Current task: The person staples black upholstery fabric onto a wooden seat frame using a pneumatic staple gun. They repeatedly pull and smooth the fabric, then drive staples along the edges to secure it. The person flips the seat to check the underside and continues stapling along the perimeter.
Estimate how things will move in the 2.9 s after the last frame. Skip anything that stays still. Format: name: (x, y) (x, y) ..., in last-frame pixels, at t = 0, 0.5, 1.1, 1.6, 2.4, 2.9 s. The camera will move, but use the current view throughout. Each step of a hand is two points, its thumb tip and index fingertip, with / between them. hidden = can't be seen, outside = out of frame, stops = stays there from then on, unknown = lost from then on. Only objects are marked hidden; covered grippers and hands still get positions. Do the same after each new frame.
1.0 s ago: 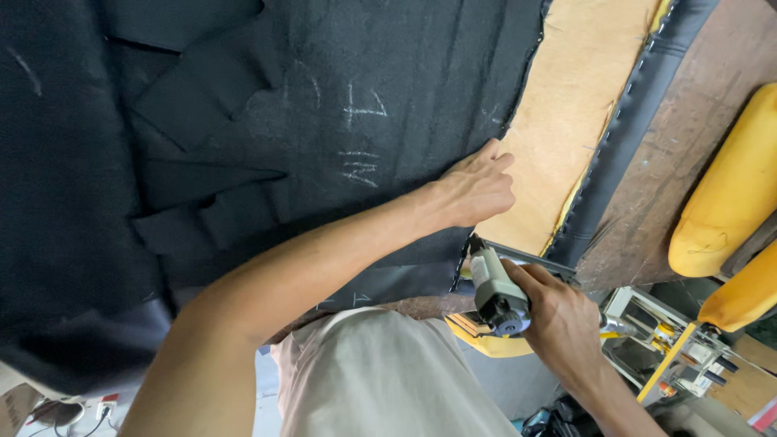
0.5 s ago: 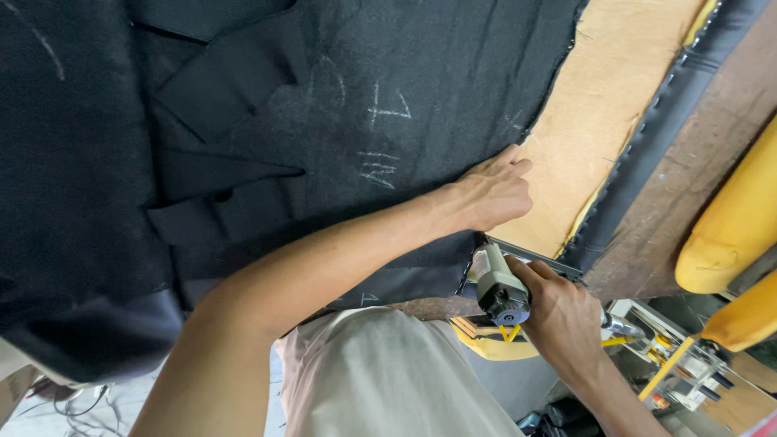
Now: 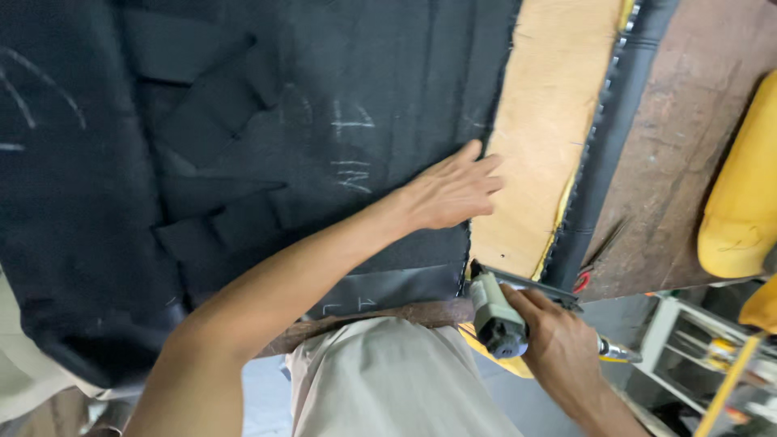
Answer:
grey pneumatic staple gun: (499, 313) (497, 285) (495, 267) (513, 263) (502, 246) (565, 271)
left hand: (473, 207)/(468, 211) (475, 195)/(472, 195) (481, 197)/(479, 198) (499, 180)/(502, 185) (489, 181)/(497, 187) (478, 182)/(498, 166)
right hand: (512, 326)/(501, 278) (513, 299)/(505, 254) (499, 293)/(495, 240) (521, 288)/(513, 239) (514, 264)/(502, 219) (580, 300)/(576, 263)

